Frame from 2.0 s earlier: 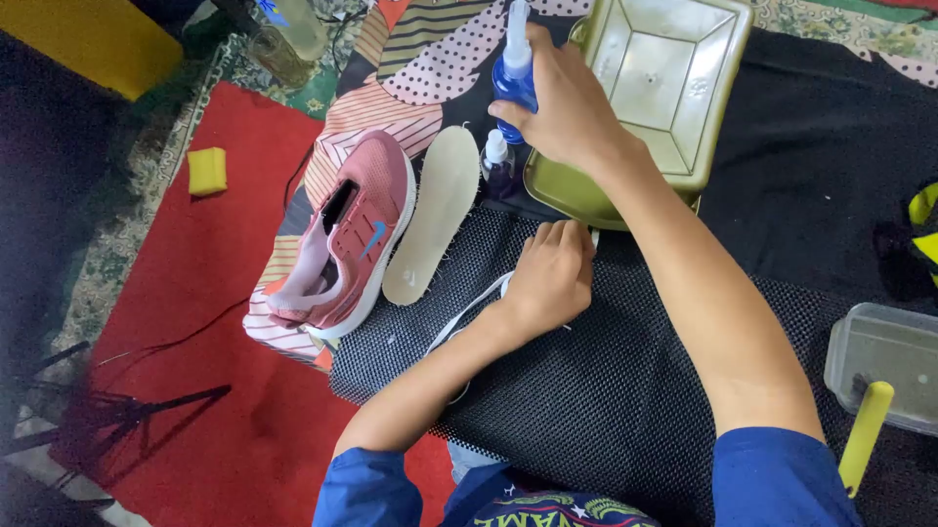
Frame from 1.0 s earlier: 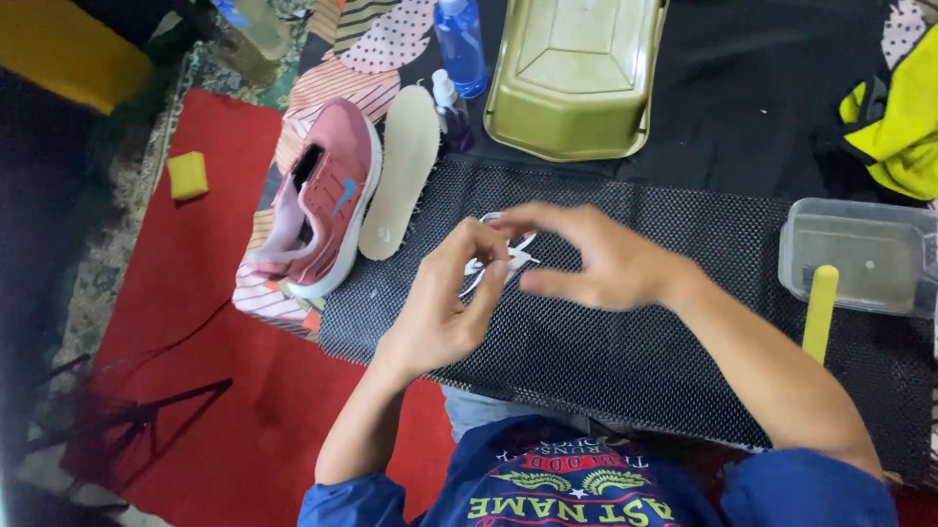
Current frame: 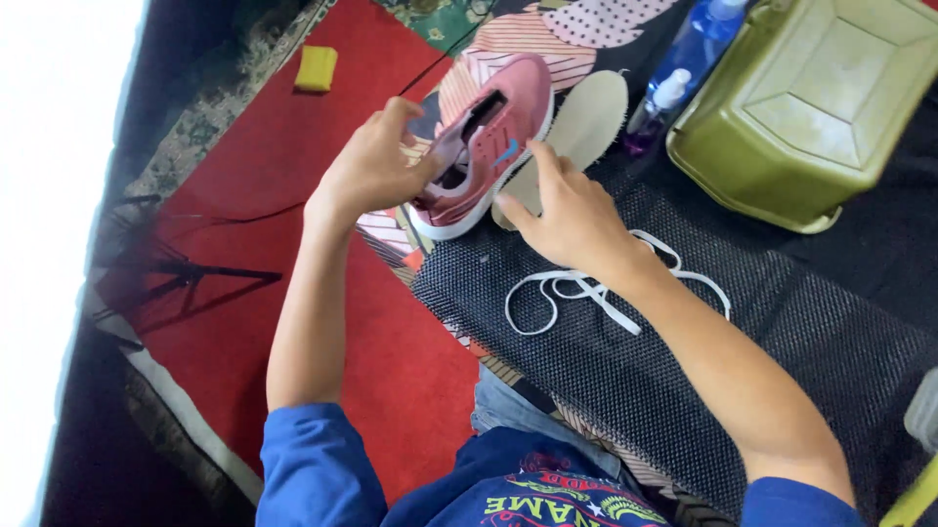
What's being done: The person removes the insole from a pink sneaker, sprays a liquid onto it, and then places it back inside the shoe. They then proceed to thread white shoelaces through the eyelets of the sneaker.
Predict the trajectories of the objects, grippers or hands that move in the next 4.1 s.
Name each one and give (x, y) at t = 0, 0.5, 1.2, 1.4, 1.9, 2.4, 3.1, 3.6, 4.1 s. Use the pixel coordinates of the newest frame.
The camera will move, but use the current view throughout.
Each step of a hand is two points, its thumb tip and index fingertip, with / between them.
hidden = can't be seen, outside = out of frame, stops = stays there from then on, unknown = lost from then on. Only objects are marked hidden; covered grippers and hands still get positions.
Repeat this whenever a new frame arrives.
pink sneaker: (484, 146) (464, 148) (687, 300) (775, 347) (809, 357) (816, 346) stops
beige and black insole: (572, 139) (572, 139) (572, 139) (572, 139) (572, 139) (566, 154) (545, 200) (758, 257) (923, 387)
left hand: (445, 161)/(420, 117) (435, 153)/(427, 144) (653, 337)/(656, 313) (765, 377)/(755, 358) (735, 338)/(726, 305) (544, 222)/(519, 160) (545, 262)/(507, 218) (752, 473)/(729, 366) outside
right hand: (502, 197)/(531, 145) (489, 168)/(499, 115) (765, 372)/(781, 292) (865, 419)/(892, 351) (858, 406)/(936, 367) (647, 288)/(662, 247) (592, 219)/(604, 220) (706, 284)/(720, 262) (860, 462)/(900, 397)

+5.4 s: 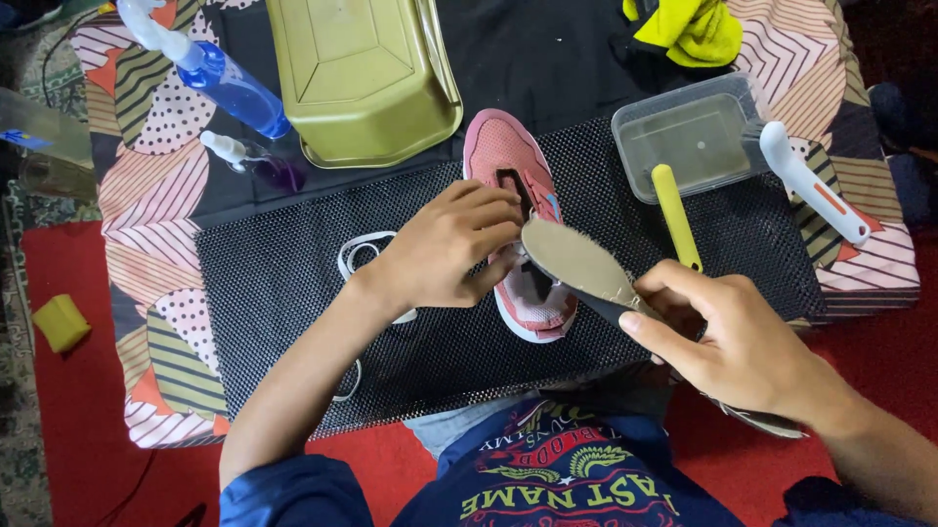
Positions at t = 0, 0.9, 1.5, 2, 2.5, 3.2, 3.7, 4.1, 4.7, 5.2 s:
beige and black insole: (645, 315) (668, 328) (667, 338) (657, 327) (622, 307) (569, 303) (543, 303) (525, 258) (530, 260) (535, 262)
left hand: (517, 255)/(517, 242) (533, 249)/(518, 224) (526, 210)/(522, 213) (529, 198)/(512, 199) (509, 231)/(487, 210) (476, 250)/(470, 222) (478, 251)/(472, 226) (482, 249)/(473, 227) (477, 249)/(473, 226) (487, 251)/(471, 231)
right hand: (628, 326)/(633, 318) (630, 301)/(635, 321) (635, 320)/(638, 325) (623, 310)/(657, 298) (596, 290)/(626, 304) (542, 280)/(562, 267) (502, 279)/(537, 270) (530, 299)/(565, 256) (499, 266)/(529, 256) (549, 321)/(567, 309)

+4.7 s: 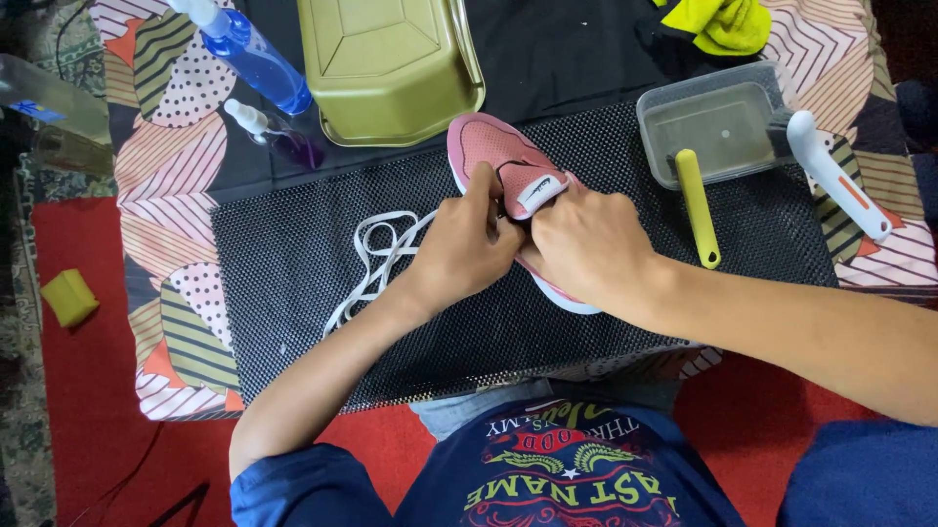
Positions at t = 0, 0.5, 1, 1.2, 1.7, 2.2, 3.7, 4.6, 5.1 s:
left hand: (502, 224)/(499, 200) (512, 225)/(497, 204) (520, 224)/(504, 205) (568, 294)/(585, 275) (578, 306)/(577, 290) (581, 311)/(576, 291) (577, 245)/(504, 179) (549, 257)/(530, 194) (518, 244)/(525, 216)
right hand: (522, 242)/(553, 233) (575, 295)/(596, 283) (593, 295)/(598, 285) (588, 321)/(592, 285) (598, 315)/(606, 282) (602, 311)/(607, 276) (547, 246)/(578, 182) (576, 207)/(554, 191) (569, 205)/(558, 211)

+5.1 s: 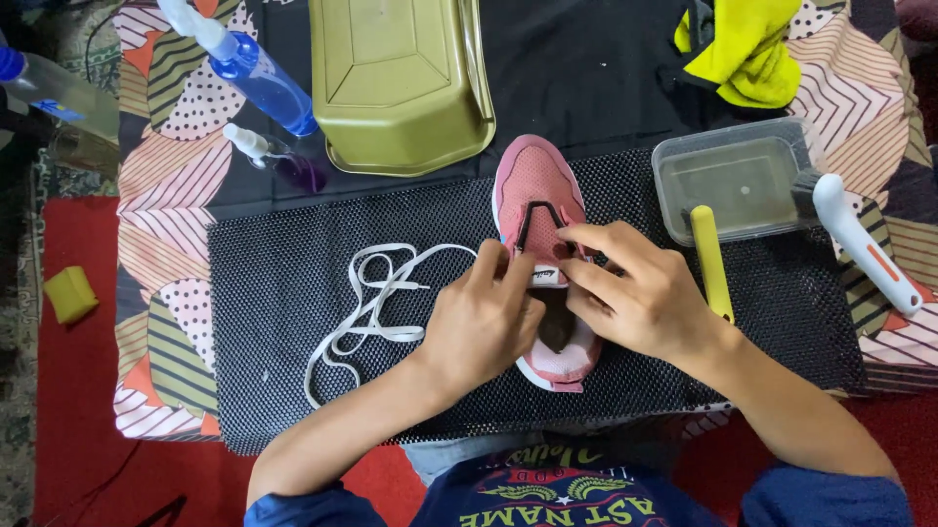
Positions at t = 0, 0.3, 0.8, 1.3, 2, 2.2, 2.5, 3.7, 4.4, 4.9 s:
pink sneaker: (547, 261) (544, 260) (545, 261) (545, 260) (547, 254) (542, 258) (538, 259) (541, 260) (546, 268) (532, 221)
beige and black insole: (554, 318) (554, 318) (554, 318) (554, 318) (554, 318) (554, 318) hidden hidden (541, 297) (465, 392)
left hand: (518, 300)/(527, 271) (529, 302)/(543, 267) (531, 305)/(548, 276) (414, 276)/(412, 247) (429, 287)/(408, 263) (536, 331)/(491, 254) (524, 322)/(502, 254) (493, 321)/(498, 257) (512, 322)/(506, 249) (496, 291)/(507, 291)
right hand: (575, 266)/(562, 273) (568, 278)/(567, 271) (563, 289)/(562, 279) (546, 293)/(559, 227) (574, 296)/(565, 217) (560, 307)/(588, 261) (553, 334)/(555, 340) (550, 313)/(537, 324) (565, 258)/(527, 281) (465, 383)/(458, 402)

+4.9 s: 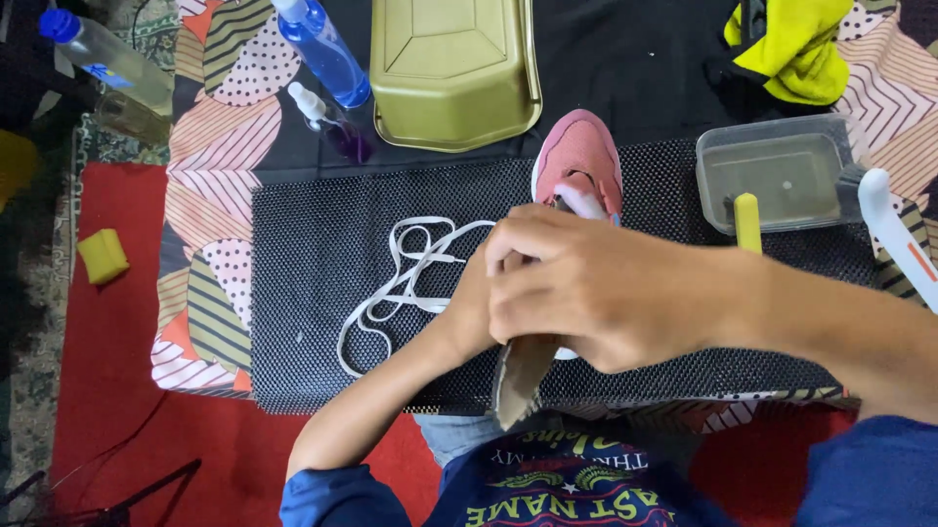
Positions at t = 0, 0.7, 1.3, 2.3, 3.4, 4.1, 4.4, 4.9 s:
pink sneaker: (576, 198) (571, 239) stops
beige and black insole: (525, 337) (278, 210) (226, 222) (447, 141) (414, 88) (352, 70) (363, 54) (387, 64)
small purple spray bottle: (331, 124) (331, 124) (331, 124) (646, 73) (671, 93) (641, 139) (698, 98) (705, 84)
left hand: (545, 256)/(555, 258) (302, 245)/(340, 185) (252, 249)/(259, 189) (395, 95)/(509, 150) (338, 35)/outside (284, 44)/outside (357, 23)/(364, 47) (301, 33)/(466, 68)
right hand: (528, 326)/(521, 342) (305, 99)/(323, 119) (305, 152)/(314, 87) (560, 64)/outside (604, 84)/(661, 15) (576, 148)/(613, 74) (620, 97)/(685, 12) (633, 59)/outside

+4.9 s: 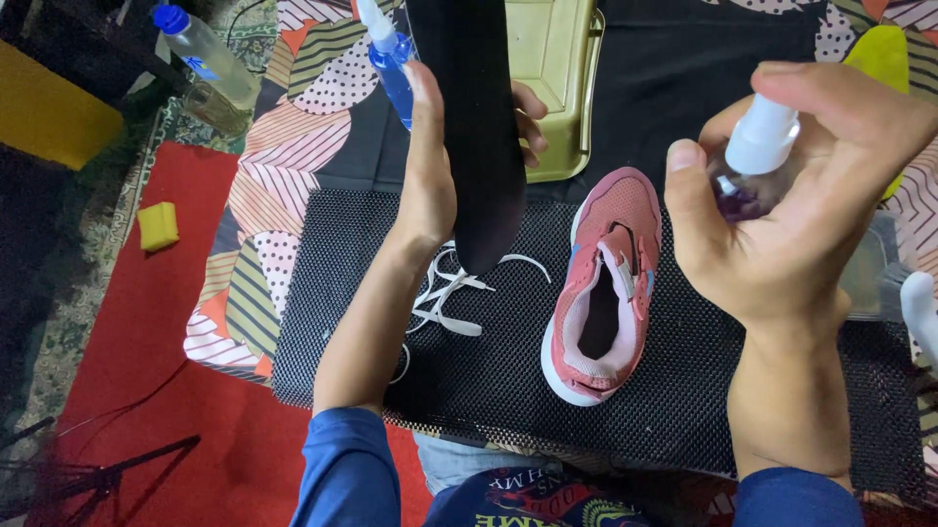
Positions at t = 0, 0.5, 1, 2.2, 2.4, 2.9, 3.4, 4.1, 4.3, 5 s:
pink sneaker: (604, 285) (604, 285) (604, 285) (604, 285) (604, 285) (604, 285) (604, 285) (612, 291) (614, 289) (629, 300)
beige and black insole: (469, 102) (437, 103) (302, 107) (244, 129) (456, 184) (574, 332) (708, 353) (739, 391) (746, 385) (769, 434)
small purple spray bottle: (755, 164) (709, 202) (758, 194) (411, 157) (382, 154) stops
left hand: (405, 67)/(536, 115) (354, 58)/(461, 29) (240, 46)/(325, 65) (329, 168)/(374, 163) (454, 246)/(486, 217) (665, 345)/(659, 337) (551, 340)/(541, 271) (612, 394)/(608, 384) (653, 416)/(669, 402) (641, 276)/(625, 273)
right hand: (691, 132)/(777, 91) (641, 190)/(706, 134) (664, 186)/(733, 108) (420, 143)/(411, 132) (529, 131)/(519, 125) (640, 465)/(688, 369) (753, 437)/(782, 368) (794, 466)/(800, 392) (809, 474)/(834, 392) (792, 494)/(848, 457)

